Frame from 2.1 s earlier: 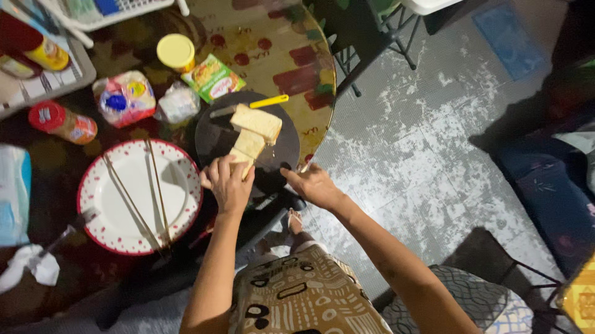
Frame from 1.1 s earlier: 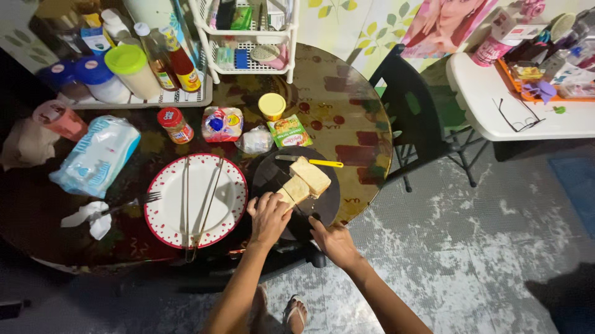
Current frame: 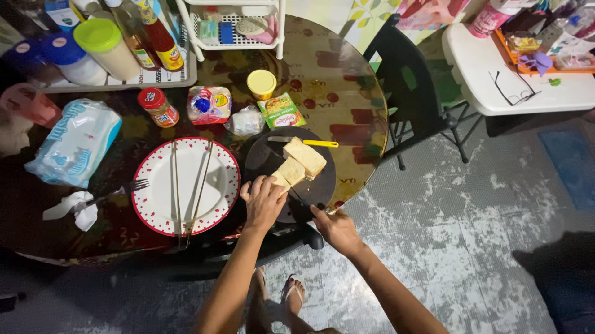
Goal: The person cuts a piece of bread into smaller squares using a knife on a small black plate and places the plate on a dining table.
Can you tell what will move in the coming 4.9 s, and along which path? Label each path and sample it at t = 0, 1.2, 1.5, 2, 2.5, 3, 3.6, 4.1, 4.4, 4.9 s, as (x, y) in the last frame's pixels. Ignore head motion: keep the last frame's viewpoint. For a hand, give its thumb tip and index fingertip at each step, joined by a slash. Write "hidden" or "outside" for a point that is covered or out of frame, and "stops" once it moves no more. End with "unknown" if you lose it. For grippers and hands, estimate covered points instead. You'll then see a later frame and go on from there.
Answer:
left hand: (285, 194)/(281, 189) (285, 196)/(281, 187) (285, 196)/(290, 175) stops
right hand: (316, 221)/(313, 206) (315, 220)/(313, 205) (314, 221)/(313, 206) (312, 219)/(311, 204) (313, 222)/(311, 207) (312, 219)/(309, 205) (303, 208)/(302, 195) (314, 220)/(310, 205) (308, 214)/(305, 199) (310, 218)/(308, 203)

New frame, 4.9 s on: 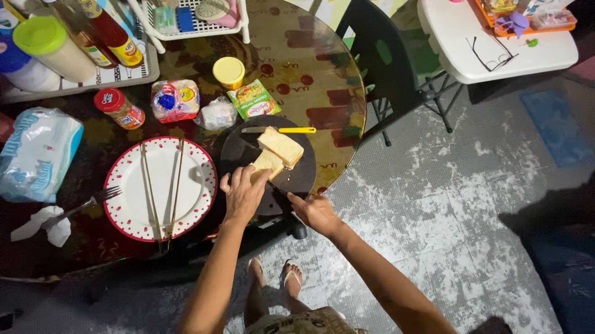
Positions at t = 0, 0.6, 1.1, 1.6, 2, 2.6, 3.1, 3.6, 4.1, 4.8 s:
black-handled knife: (283, 191) (301, 202) (307, 196) (313, 203) (303, 211) (280, 193) (269, 199) (262, 187) (274, 197) (265, 195)
small square bread piece: (257, 173) (253, 178) (250, 178) (254, 169) (254, 169) (254, 169) (254, 169) (254, 169) (249, 154) (240, 145)
left hand: (262, 183)/(268, 171) (264, 198)/(251, 173) (253, 197)/(238, 182) (248, 199)/(225, 180) (251, 198)/(228, 162) (248, 183)/(238, 143) (239, 182)/(237, 149) (237, 161)/(236, 134) (238, 166)/(235, 142) (240, 163)/(232, 138)
right hand: (295, 208)/(291, 194) (323, 226)/(319, 211) (323, 215)/(320, 201) (333, 223)/(332, 211) (326, 223)/(321, 215) (300, 207)/(294, 195) (288, 216)/(282, 205) (280, 205)/(273, 194) (283, 216)/(283, 208) (277, 217)/(275, 204)

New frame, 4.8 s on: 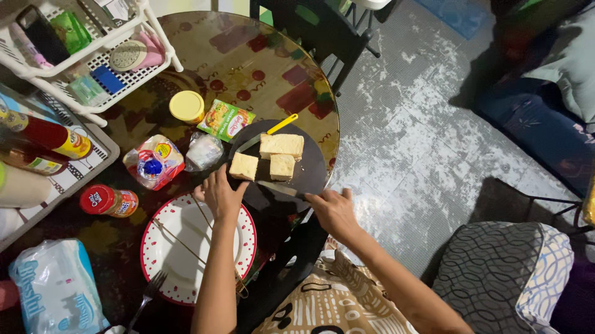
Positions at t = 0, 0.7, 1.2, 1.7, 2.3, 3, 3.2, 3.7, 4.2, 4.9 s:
black-handled knife: (294, 193) (339, 174) (336, 166) (323, 175) (339, 173) (334, 171) (336, 168) (355, 170) (312, 157) (312, 159)
small square bread piece: (244, 167) (263, 163) stops
small square bread piece: (282, 167) (282, 167) (287, 169) (274, 185) (276, 191) stops
left hand: (247, 183)/(226, 166) (290, 193)/(262, 178) (298, 184)/(271, 175) (287, 193)/(262, 192) (265, 184)/(239, 171) (273, 132)/(269, 137) (273, 133)/(267, 139) (285, 147)/(274, 144) stops
right hand: (316, 204)/(307, 194) (357, 182)/(355, 175) (355, 172)/(351, 165) (344, 180)/(339, 172) (358, 182)/(355, 175) (349, 183)/(348, 175) (350, 179)/(350, 172) (369, 183)/(368, 175) (332, 176)/(328, 163) (332, 177)/(327, 164)

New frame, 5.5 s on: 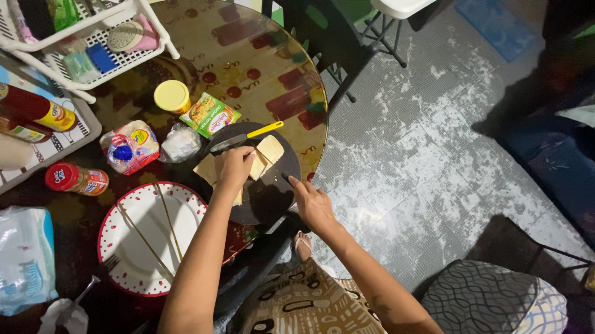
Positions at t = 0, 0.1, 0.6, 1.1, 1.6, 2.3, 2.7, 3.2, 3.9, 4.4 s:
left hand: (254, 154)/(252, 148) (254, 155)/(252, 150) (253, 156)/(253, 151) (255, 156)/(252, 149) (255, 157)/(252, 153) (253, 159)/(250, 160) stops

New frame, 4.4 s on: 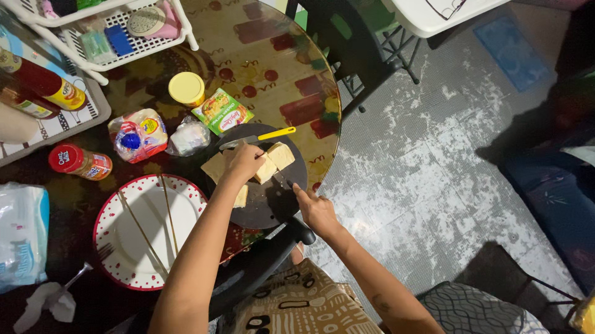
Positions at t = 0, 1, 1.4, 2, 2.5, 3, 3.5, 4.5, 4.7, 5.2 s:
black-handled knife: (285, 179) (287, 176) (283, 170) (285, 174) (281, 172) (282, 174) (283, 175) (281, 177) (290, 183) (308, 193)
left hand: (262, 159)/(261, 156) (264, 159)/(275, 148) (263, 158)/(276, 146) (264, 159)/(276, 149) (262, 157)/(275, 148) (262, 158)/(275, 148) (260, 157)/(274, 147) (260, 156)/(274, 147) (258, 155)/(272, 146) (257, 156)/(267, 137)
right hand: (301, 201)/(296, 185) (303, 199)/(299, 183) (297, 192)/(293, 175) (299, 196)/(296, 180) (293, 194)/(291, 178) (297, 196)/(293, 179) (298, 197)/(293, 181) (298, 198)/(290, 182) (310, 205)/(302, 189) (334, 214)/(327, 202)

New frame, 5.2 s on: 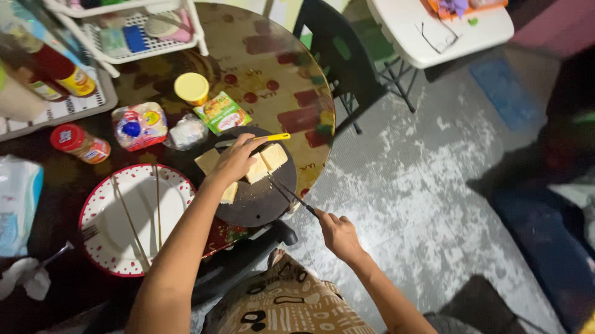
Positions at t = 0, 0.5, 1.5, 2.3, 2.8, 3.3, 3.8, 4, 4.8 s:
black-handled knife: (299, 199) (298, 201) (265, 139) (264, 145) (264, 145) (264, 145) (264, 145) (264, 145) (285, 126)
yellow-handled spreading knife: (255, 139) (255, 139) (255, 139) (257, 145) (257, 142) (263, 119) (259, 160) (238, 177) (222, 202)
left hand: (254, 158)/(266, 141) (228, 161)/(221, 139) (220, 224)/(215, 211) (209, 239)/(203, 226) (207, 245)/(200, 231) (234, 210)/(227, 197) (269, 158)/(280, 157) (241, 177)/(254, 173) (233, 190)/(247, 189)
right hand: (323, 223)/(317, 210) (323, 214)/(312, 205) (291, 145)/(283, 135) (288, 145)/(278, 137) (276, 136)/(270, 129) (288, 127)/(282, 119) (286, 175)/(279, 163) (295, 140)/(288, 131) (302, 133)/(297, 121)

